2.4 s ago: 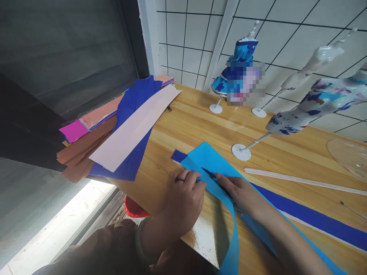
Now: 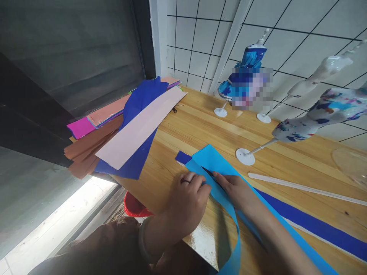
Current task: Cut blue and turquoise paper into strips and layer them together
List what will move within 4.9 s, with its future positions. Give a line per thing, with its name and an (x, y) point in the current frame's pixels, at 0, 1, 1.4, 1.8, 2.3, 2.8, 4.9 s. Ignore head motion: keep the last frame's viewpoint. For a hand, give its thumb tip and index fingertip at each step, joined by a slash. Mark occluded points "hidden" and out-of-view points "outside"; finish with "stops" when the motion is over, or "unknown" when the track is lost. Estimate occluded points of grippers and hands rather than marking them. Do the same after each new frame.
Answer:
turquoise paper strip: (236, 218) (234, 214) (233, 213) (231, 212) (227, 212) (227, 212) outside
black and yellow thread snips: (210, 173) (207, 169) (206, 169) (205, 168) (203, 166) (202, 166) hidden
left hand: (202, 191)/(207, 194) (196, 181)/(199, 184) (195, 182)/(199, 184) (196, 183)/(199, 185) (197, 184)/(199, 187) (197, 184)/(199, 186) (218, 191)/(222, 189)
right hand: (211, 172)/(221, 190) (209, 168)/(217, 186) (208, 167)/(215, 186) (207, 167)/(214, 184) (205, 165)/(213, 181) (203, 164)/(215, 179) unknown

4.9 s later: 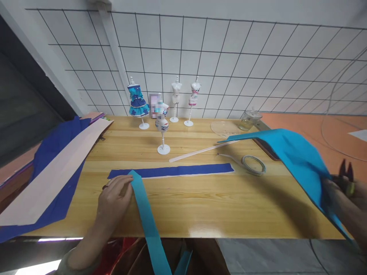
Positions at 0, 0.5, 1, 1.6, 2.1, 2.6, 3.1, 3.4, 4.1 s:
turquoise paper strip: (152, 237) (152, 240) (153, 244) (151, 232) (157, 217) (174, 177) (172, 174) (173, 172) (173, 176)
black and yellow thread snips: hidden hidden hidden (192, 182) (189, 213) (243, 169) stops
left hand: (130, 182)/(135, 180) (135, 187)/(140, 183) (131, 187)/(137, 182) (127, 175)/(139, 168) (99, 173)/(109, 165) (102, 173)/(109, 169) (110, 174)/(116, 172) (113, 172)/(119, 170) (107, 176)/(119, 168)

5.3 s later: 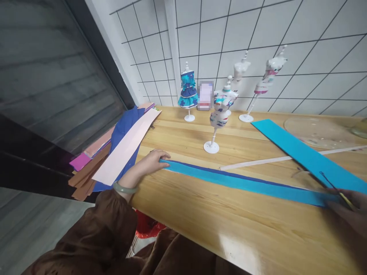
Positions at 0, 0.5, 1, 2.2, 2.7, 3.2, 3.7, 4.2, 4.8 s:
turquoise paper strip: (235, 182) (236, 185) (225, 197) (197, 180) (208, 185) (208, 184) (207, 184) (209, 186) (253, 207)
black and yellow thread snips: hidden (355, 209) (363, 224) (360, 220) (352, 223) stops
dark blue paper strip: (236, 175) (238, 180) (228, 195) (201, 176) (219, 185) (219, 182) (218, 181) (220, 184) (268, 211)
pale pink paper strip: hidden hidden hidden (198, 188) (200, 187) (200, 187) (200, 187) (202, 189) (238, 204)
left hand: (169, 165)/(170, 159) (167, 164)/(166, 164) (154, 171)/(157, 162) (148, 161)/(149, 153) (203, 186)/(205, 178) (204, 186)/(205, 180) (204, 185)/(206, 179) (203, 185)/(205, 179) (242, 212)/(239, 202)

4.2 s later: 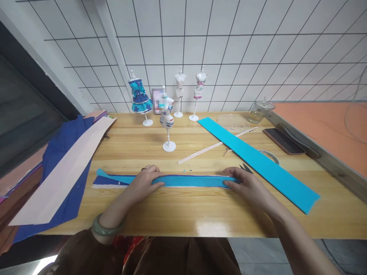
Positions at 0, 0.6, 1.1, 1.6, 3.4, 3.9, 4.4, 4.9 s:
turquoise paper strip: (170, 181) (199, 186) (218, 194) (174, 191) (175, 181) (177, 180) (174, 182) (171, 182)
dark blue paper strip: (171, 176) (200, 180) (217, 185) (173, 185) (174, 175) (176, 174) (174, 176) (171, 176)
pale pink paper strip: (170, 187) (196, 194) (211, 204) (173, 199) (174, 187) (176, 185) (174, 188) (171, 188)
left hand: (165, 182)/(166, 176) (192, 193)/(191, 186) (149, 206)/(148, 201) (109, 197)/(119, 183) (103, 181)/(103, 168) (114, 189)/(120, 174) (117, 182)/(119, 182) (146, 192)/(151, 175)
right hand: (225, 181)/(223, 176) (245, 188)/(242, 176) (306, 190)/(299, 177) (239, 188)/(238, 183) unknown

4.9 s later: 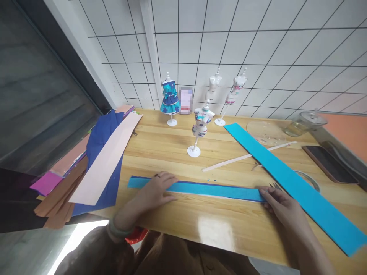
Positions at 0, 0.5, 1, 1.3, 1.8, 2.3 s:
left hand: (174, 196)/(178, 180) (180, 190)/(180, 186) (184, 188)/(185, 182) (188, 188)/(188, 186) (188, 186)/(186, 189) (187, 187)/(188, 182)

